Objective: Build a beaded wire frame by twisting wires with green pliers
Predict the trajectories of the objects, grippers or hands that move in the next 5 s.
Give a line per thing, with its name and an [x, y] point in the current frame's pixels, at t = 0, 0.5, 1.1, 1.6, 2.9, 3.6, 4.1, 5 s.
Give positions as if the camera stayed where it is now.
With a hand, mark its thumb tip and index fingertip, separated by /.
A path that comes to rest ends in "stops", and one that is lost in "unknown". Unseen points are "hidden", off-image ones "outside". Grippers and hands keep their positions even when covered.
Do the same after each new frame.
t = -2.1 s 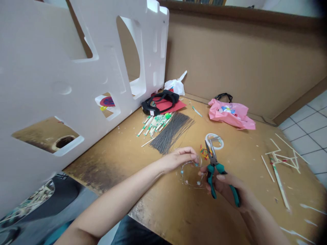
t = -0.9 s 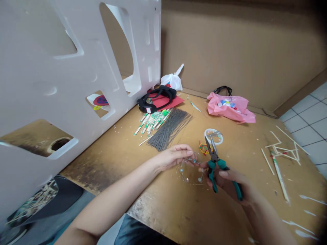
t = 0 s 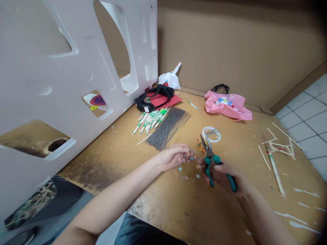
green-handled pliers: [211, 156] [216, 161] [226, 162] [210, 156] [214, 158] [210, 161] [211, 158] [209, 160]
beaded wire frame: [190, 167] [189, 170] [191, 175] [192, 172] [197, 165] [199, 169] stops
left hand: [190, 150]/[187, 155] [193, 152]/[192, 155] [195, 156]/[193, 160] [196, 155]/[195, 159] [198, 162]/[201, 163] [196, 170]/[195, 172] [197, 169]/[197, 173] [197, 166]/[199, 168]
right hand: [217, 167]/[202, 163] [215, 173]/[206, 164] [213, 172]/[213, 165] [200, 166]/[201, 163] [202, 165]/[203, 165] [203, 169]/[202, 170] [204, 169]/[201, 169] [203, 168]/[200, 160]

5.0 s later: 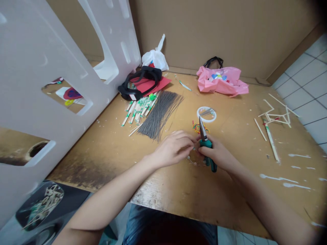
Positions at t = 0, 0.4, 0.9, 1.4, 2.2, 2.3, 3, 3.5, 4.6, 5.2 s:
green-handled pliers: [205, 140] [208, 138] [212, 134] [213, 134] [208, 140] [208, 140] [207, 140] [203, 142] [206, 144] [212, 159]
beaded wire frame: [195, 153] [195, 153] [198, 152] [197, 150] [195, 153] [195, 153] [195, 154] [196, 156] [185, 163] [184, 161]
left hand: [192, 148]/[195, 150] [192, 141]/[192, 143] [190, 140]/[191, 141] [190, 143]/[193, 142] [193, 146]/[194, 148] [193, 146]/[194, 149] [194, 148]/[195, 150] [193, 153]/[190, 157] [196, 142]/[190, 146] [196, 144]/[190, 149]
right hand: [199, 149]/[196, 142] [201, 148]/[194, 139] [205, 146]/[198, 138] [204, 145]/[198, 136] [199, 151]/[196, 140] [200, 151]/[196, 141] [200, 151]/[193, 139] [198, 153]/[194, 146] [198, 151]/[196, 144] [221, 164]/[217, 162]

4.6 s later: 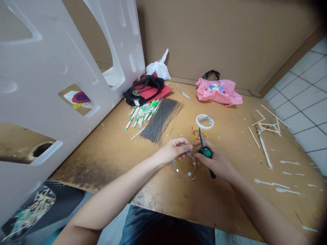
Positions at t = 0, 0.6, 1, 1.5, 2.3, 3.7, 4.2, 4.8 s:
green-handled pliers: [204, 148] [210, 162] [211, 166] [212, 169] [211, 168] hidden hidden [212, 171]
left hand: [195, 146]/[190, 149] [195, 148]/[190, 152] [198, 151]/[192, 155] stops
right hand: [197, 154]/[195, 148] [218, 167]/[214, 166] [220, 175]/[217, 174] [219, 177]/[216, 177] [219, 177]/[216, 177] unknown

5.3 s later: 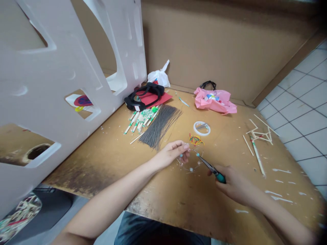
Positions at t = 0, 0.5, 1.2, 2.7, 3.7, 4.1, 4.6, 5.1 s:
green-handled pliers: [214, 171] [212, 170] [207, 164] [204, 159] [203, 161] [204, 162] [205, 163] [223, 156]
beaded wire frame: [189, 161] [190, 159] [186, 155] [188, 158] stops
left hand: [191, 145]/[188, 152] [192, 151]/[188, 151] [189, 147]/[184, 148] [191, 147]/[187, 153] [191, 146]/[186, 153] [191, 146]/[186, 153] [190, 145]/[185, 151] [187, 142]/[182, 148]
right hand: [219, 180]/[210, 178] [217, 180]/[209, 178] [212, 174]/[210, 174] [208, 161]/[208, 162] [209, 166]/[209, 168] [210, 165]/[210, 167] [210, 170]/[209, 171] [212, 160]/[209, 155]

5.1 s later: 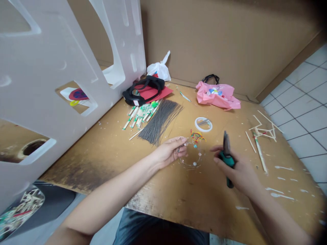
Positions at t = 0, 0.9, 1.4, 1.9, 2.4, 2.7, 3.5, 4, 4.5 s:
green-handled pliers: [227, 154] [209, 140] [214, 154] stops
beaded wire frame: [190, 154] [187, 150] [186, 152] [189, 154] [189, 159] [191, 159] [189, 162] [186, 161] [186, 162]
left hand: [189, 139]/[184, 145] [190, 141]/[187, 142] [187, 137]/[187, 141] [187, 138]/[190, 142] [190, 152]/[193, 150] [190, 151]/[189, 152] [188, 154]/[189, 156] [181, 148]/[186, 148] [179, 141]/[178, 146]
right hand: [215, 158]/[212, 152] [199, 146]/[195, 141] [213, 156]/[210, 150] [203, 156]/[197, 148] [197, 162]/[194, 158] [199, 160]/[197, 153] [197, 159]/[195, 153] [185, 174]/[193, 146] [187, 170]/[196, 145]

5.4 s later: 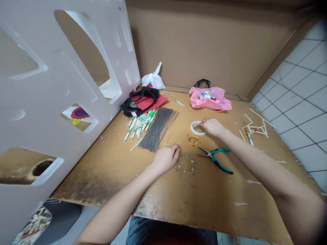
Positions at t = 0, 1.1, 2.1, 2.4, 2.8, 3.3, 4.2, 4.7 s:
short thin wire piece: hidden hidden hidden hidden hidden [189, 133] [193, 139] [195, 137]
left hand: [178, 151]/[177, 154] [177, 149]/[176, 153] [178, 150]/[179, 153] [178, 150]/[179, 153] [178, 151]/[179, 154] [183, 140]/[188, 134] [190, 142]/[189, 143] [196, 137]/[193, 140]
right hand: [203, 127]/[203, 128] [200, 127]/[197, 126] [201, 130]/[202, 127] [200, 130]/[200, 127] [196, 130]/[196, 126] [192, 136]/[190, 137] [194, 141]/[194, 145] [197, 139]/[197, 139]

